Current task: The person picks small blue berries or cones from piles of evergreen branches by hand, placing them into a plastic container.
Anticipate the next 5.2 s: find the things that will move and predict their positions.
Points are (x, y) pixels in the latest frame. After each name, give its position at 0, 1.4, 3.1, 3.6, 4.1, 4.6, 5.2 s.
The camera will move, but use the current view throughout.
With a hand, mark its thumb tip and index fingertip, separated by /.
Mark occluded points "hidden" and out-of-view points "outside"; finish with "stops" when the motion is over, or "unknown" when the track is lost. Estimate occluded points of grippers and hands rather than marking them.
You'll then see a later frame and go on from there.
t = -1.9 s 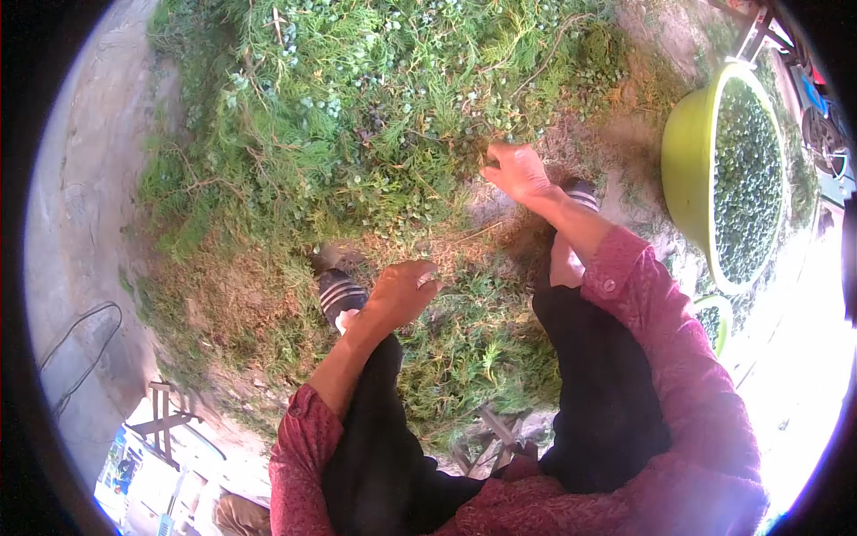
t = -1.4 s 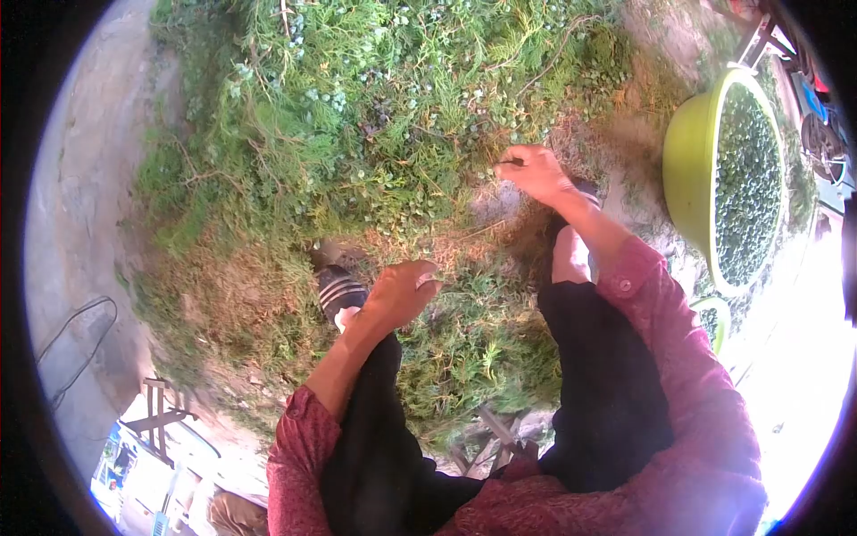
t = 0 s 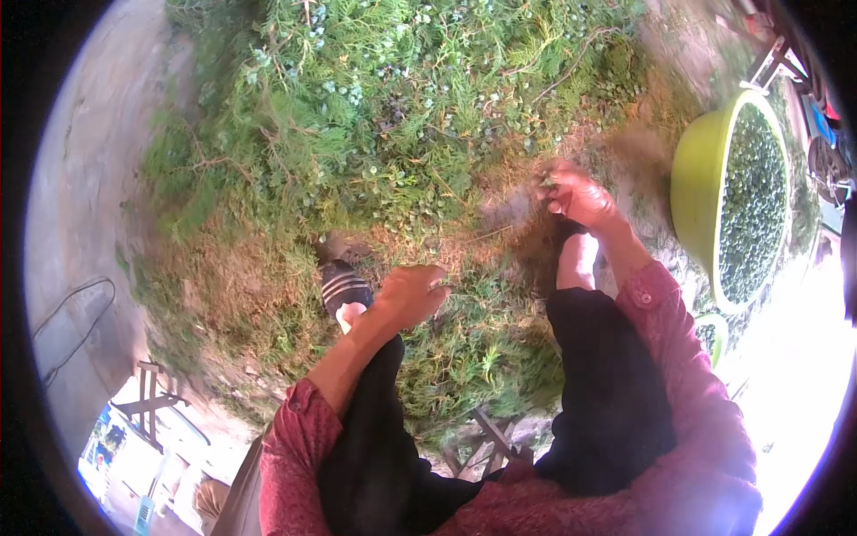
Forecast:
evergreen sprig with blue-green cones: hidden hidden hidden hidden hidden (360, 192) (389, 230)
left hand: (446, 291)/(441, 273) (449, 292)/(439, 279) (416, 271)/(415, 266) (413, 317)/(416, 286) (409, 313)/(410, 287) (380, 261)/(378, 254) (365, 247)/(358, 229)
right hand: (554, 167)/(545, 174) (517, 160)/(526, 140) (548, 267)/(532, 245) (694, 369)/(707, 343) (388, 193)/(393, 169) (392, 206)/(399, 190) (426, 257)/(436, 242)

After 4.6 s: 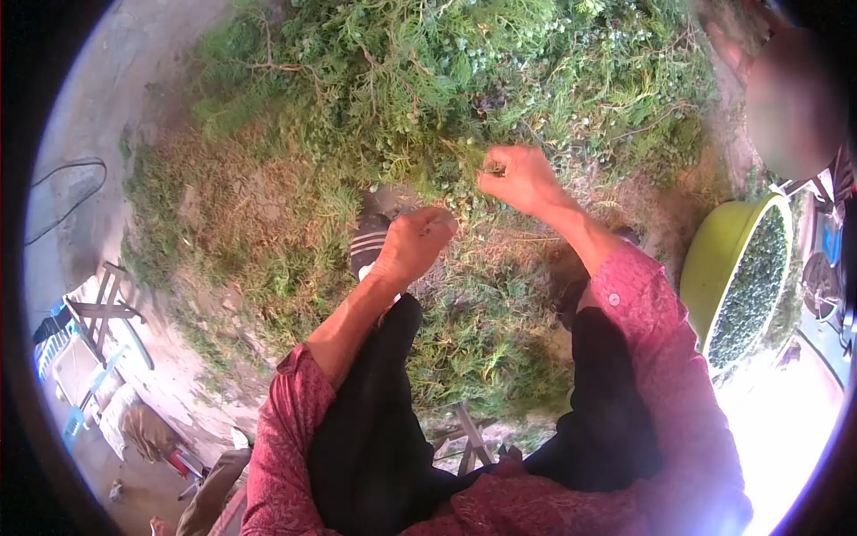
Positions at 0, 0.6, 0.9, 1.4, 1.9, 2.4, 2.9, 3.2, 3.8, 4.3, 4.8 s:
evergreen sprig with blue-green cones: (453, 155) (477, 203) (496, 238) (536, 456) outside outside outside outside outside outside outside
left hand: (452, 230)/(445, 222) (442, 211)/(438, 190) (459, 227)/(477, 205) (554, 477)/(560, 443) outside outside outside outside outside outside outside
right hand: (482, 181)/(489, 169) (508, 241)/(518, 231) (525, 276)/(522, 269) (805, 429)/(770, 423) unknown

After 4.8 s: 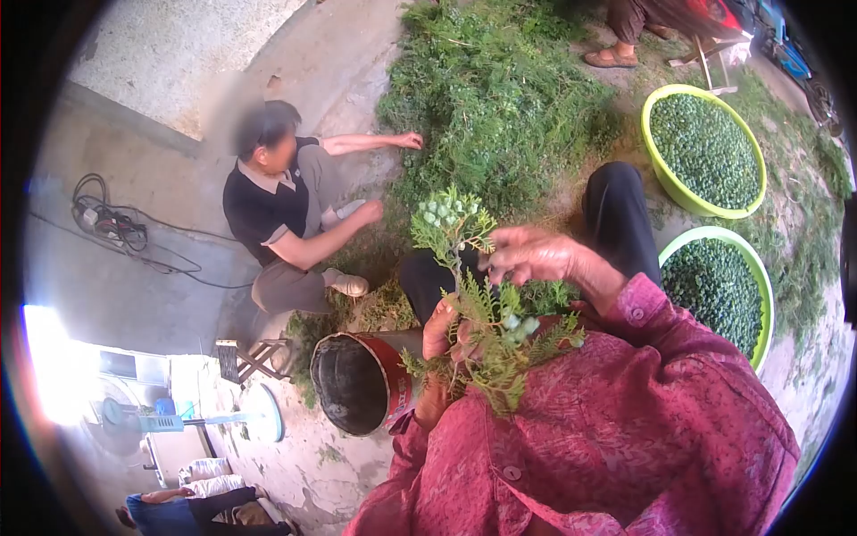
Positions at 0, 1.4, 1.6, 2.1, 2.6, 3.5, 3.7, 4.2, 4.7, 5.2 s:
evergreen sprig with blue-green cones: (469, 295) (445, 296) (452, 299) (437, 295) (448, 290) (440, 269) (458, 255) (470, 253) (453, 255) (467, 250)
left hand: (446, 300)/(467, 300) (426, 287)/(442, 291) (440, 293)/(455, 296) (417, 290)/(430, 296) (423, 279)/(438, 285) (396, 255)/(407, 260) (410, 244)/(425, 247) (436, 232)/(450, 237) (434, 234)/(444, 241) (448, 233)/(458, 239)
right hand: (493, 254)/(483, 253) (500, 276)/(492, 281) (509, 281)/(507, 283) (567, 251)/(560, 249) (498, 291)/(488, 287) (679, 229)/(675, 228) (734, 295)/(740, 281) (565, 250)/(560, 253) (591, 230)/(585, 227) (490, 314)/(501, 290)

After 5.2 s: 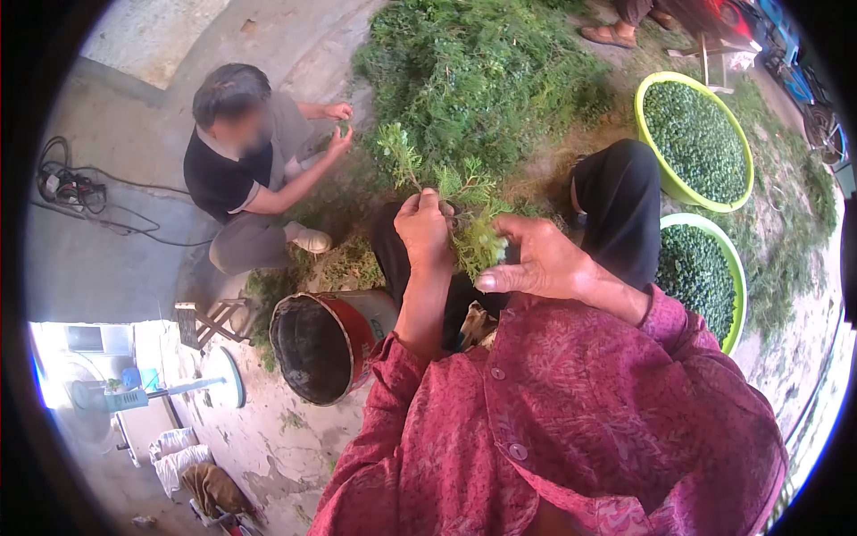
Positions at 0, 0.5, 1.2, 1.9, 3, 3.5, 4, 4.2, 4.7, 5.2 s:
evergreen sprig with blue-green cones: (453, 208) (454, 222) (488, 189) (507, 217) (506, 226) (506, 227) (499, 228) (499, 226) (498, 230) (512, 230)
left hand: (429, 187)/(439, 195) (466, 225)/(463, 209) (490, 221)/(482, 202) (488, 238)/(500, 240) (472, 243)/(483, 248) (476, 243)/(487, 248) (477, 247)/(485, 250) (481, 251)/(488, 254) (466, 251)/(474, 259) (461, 249)/(471, 256)
right hand: (481, 284)/(491, 255) (519, 212)/(527, 226) (497, 227)/(499, 227) (544, 173)/(540, 193) (564, 187)/(558, 199) (524, 223)/(518, 215) (531, 214)/(529, 207) (513, 227)/(513, 221) (700, 242)/(703, 237) (573, 192)/(586, 147)

